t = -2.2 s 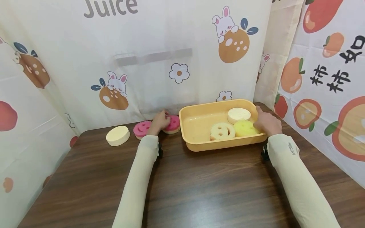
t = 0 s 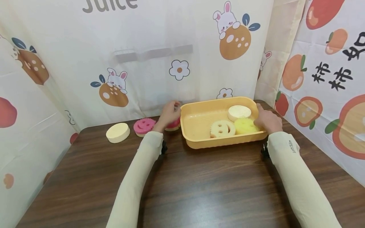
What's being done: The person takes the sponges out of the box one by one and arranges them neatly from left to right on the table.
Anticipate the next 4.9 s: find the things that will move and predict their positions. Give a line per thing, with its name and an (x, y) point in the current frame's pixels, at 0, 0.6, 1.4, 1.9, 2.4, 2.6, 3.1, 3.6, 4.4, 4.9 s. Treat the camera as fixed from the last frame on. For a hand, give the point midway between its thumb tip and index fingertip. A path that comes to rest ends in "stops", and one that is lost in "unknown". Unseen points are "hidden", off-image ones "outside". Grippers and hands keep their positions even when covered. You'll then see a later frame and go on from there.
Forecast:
left hand: (180, 107) (185, 108) (193, 109) (198, 109) (203, 110) (206, 110) (211, 113) (215, 117) (219, 121) (220, 123)

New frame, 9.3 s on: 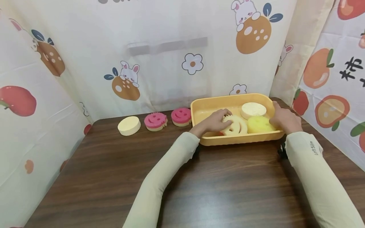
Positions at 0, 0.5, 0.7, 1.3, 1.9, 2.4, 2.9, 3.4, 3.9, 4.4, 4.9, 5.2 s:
cream smiley sponge with pink underside: (234, 127) (233, 124) (233, 123) (227, 118) (219, 116) (212, 114) (206, 114) (202, 113) (194, 112) (186, 112) (179, 114) (175, 116)
left hand: (233, 119) (231, 115) (230, 114) (223, 108) (215, 107) (208, 105) (202, 105) (197, 104) (189, 103) (182, 104) (175, 106) (172, 106)

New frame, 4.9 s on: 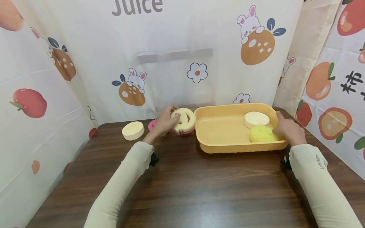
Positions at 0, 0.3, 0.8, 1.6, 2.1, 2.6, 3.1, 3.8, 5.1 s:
cream smiley sponge with pink underside: (183, 121) (179, 122) (173, 125) (164, 129) (158, 135) (149, 138) (141, 143) (134, 144) (129, 147)
left hand: (179, 112) (176, 113) (171, 114) (164, 118) (157, 123) (149, 126) (142, 131) (134, 133) (128, 136)

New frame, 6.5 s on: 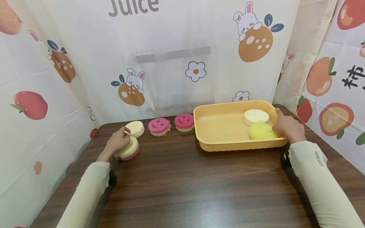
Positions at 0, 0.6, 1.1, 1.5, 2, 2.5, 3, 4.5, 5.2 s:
left hand: (127, 134) (128, 134) (129, 131) (135, 127) (143, 123) (153, 119) (160, 117) (178, 111) (187, 107)

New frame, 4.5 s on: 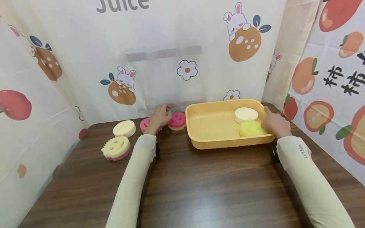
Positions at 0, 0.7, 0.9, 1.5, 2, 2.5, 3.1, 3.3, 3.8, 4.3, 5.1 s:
left hand: (170, 110) (179, 106) (182, 104) (190, 102) (197, 98) (201, 96) (205, 90) (206, 89) (212, 88) (218, 89) (224, 97)

